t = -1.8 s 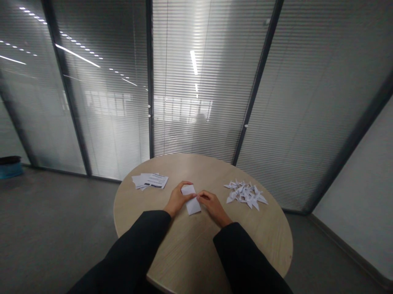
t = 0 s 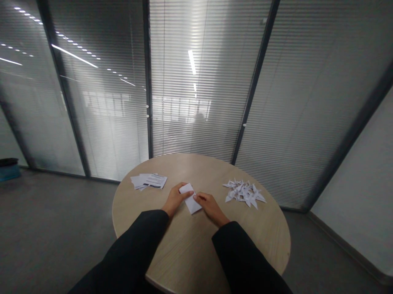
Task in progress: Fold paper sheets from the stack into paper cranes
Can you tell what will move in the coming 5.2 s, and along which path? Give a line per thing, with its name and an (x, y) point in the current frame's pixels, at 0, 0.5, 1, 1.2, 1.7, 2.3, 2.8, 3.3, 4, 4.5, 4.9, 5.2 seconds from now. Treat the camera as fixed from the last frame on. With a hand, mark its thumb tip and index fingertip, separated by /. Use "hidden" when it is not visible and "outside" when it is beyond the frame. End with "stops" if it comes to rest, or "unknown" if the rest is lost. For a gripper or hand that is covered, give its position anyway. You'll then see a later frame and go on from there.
white printed paper sheet: (191, 199) (191, 201) (176, 188) (185, 194) (188, 198) (188, 197) (194, 188) (193, 192) (192, 189) (196, 190) (197, 193) (200, 196)
left hand: (193, 192)/(190, 187) (194, 194)/(190, 191) (178, 182)/(175, 181) (185, 186)/(183, 184) (190, 189)/(185, 183) (176, 182)/(172, 182) (190, 188)/(195, 183) (194, 196)/(195, 184) (194, 192)/(195, 185) (190, 188)/(194, 187) (193, 194)/(195, 189) (191, 193)/(196, 191)
right hand: (194, 196)/(194, 202) (193, 198)/(193, 204) (197, 196)/(195, 202) (200, 191)/(196, 192) (194, 198)/(194, 202) (196, 197)/(198, 203) (202, 192)/(199, 195) (200, 193)/(196, 195) (196, 195)/(198, 186) (204, 190)/(203, 187) (206, 191)/(204, 189) (208, 193)/(204, 189)

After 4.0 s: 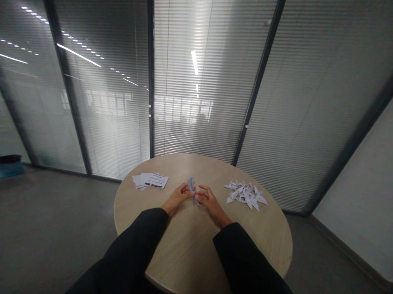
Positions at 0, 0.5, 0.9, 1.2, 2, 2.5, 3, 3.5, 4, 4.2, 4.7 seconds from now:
white printed paper sheet: (193, 189) (197, 191) (198, 193) (201, 197) (194, 202) (194, 197) (194, 193) (194, 189) (194, 190) (193, 193) (198, 198)
left hand: (195, 193)/(196, 185) (191, 188)/(195, 187) (194, 194)/(196, 189) (192, 193)/(197, 192) (195, 194)/(191, 190) (191, 189)/(186, 184) (183, 182)/(179, 180) (180, 179)/(180, 184) (188, 184)/(187, 186) (190, 188)/(188, 184) (193, 195)/(195, 186)
right hand: (197, 195)/(199, 187) (205, 191)/(204, 187) (207, 191)/(205, 189) (209, 193)/(205, 189) (197, 196)/(197, 197) (200, 193)/(200, 195) (205, 190)/(204, 192) (206, 189)/(205, 190) (205, 189)/(203, 189) (204, 189)/(201, 189) (203, 191)/(201, 187)

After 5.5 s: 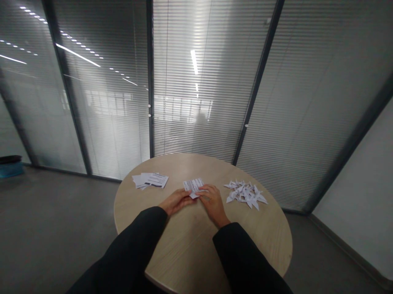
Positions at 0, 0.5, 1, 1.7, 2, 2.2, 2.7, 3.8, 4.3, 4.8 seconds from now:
left hand: (192, 191)/(196, 190) (187, 187)/(190, 186) (190, 190)/(193, 187) (191, 191)/(193, 187) (192, 191)/(194, 187) (192, 192)/(195, 188) (196, 197)/(197, 189) (192, 190)/(189, 183) (188, 184)/(190, 183) (187, 183)/(191, 181)
right hand: (199, 194)/(196, 194) (199, 195)/(194, 193) (194, 199)/(190, 197) (199, 192)/(201, 194) (200, 192)/(203, 194) (200, 191)/(206, 193) (202, 191)/(211, 181) (200, 191)/(207, 184) (198, 194)/(199, 189) (198, 194)/(199, 189)

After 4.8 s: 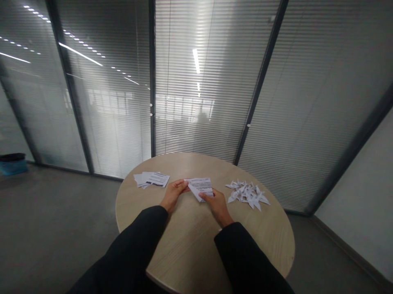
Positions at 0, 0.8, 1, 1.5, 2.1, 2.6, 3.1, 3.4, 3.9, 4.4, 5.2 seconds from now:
left hand: (189, 182)/(192, 181) (186, 180)/(189, 181) (185, 180)/(186, 182) (189, 182)/(192, 184) (189, 182)/(190, 184) (192, 184)/(195, 186) (193, 185)/(196, 188) (195, 187)/(196, 191) (196, 189)/(197, 195) (197, 191)/(197, 198) (197, 192)/(196, 200)

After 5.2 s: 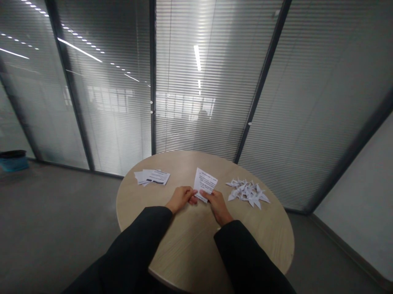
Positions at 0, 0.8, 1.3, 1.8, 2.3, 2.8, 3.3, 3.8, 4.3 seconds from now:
white printed paper sheet: (204, 185) (197, 190) (196, 193) (192, 194) (189, 195) (192, 197) (194, 201) stops
left hand: (198, 190)/(196, 198) (192, 181)/(194, 185) (193, 183)/(194, 186) (190, 181)/(189, 187) (190, 181)/(188, 185) (197, 187)/(195, 187) (195, 184)/(196, 186) (193, 182)/(194, 185) (191, 181)/(193, 184)
right hand: (201, 191)/(200, 190) (196, 193)/(195, 190) (203, 188)/(200, 181) (200, 194)/(193, 185) (199, 198)/(190, 186) (193, 195)/(193, 195) (192, 199)/(193, 199) (193, 200)/(196, 201) (193, 200)/(197, 202)

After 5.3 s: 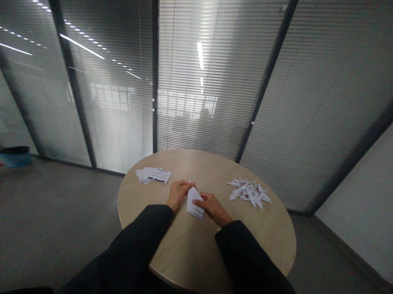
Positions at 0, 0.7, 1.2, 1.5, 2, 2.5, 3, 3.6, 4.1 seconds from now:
right hand: (193, 201)/(193, 199) (194, 196)/(194, 200) (195, 197)/(194, 199) (195, 196)/(195, 201) (196, 196)/(195, 201) (193, 197)/(194, 203) (193, 198)/(194, 203) (195, 194)/(195, 201) (197, 193)/(198, 201)

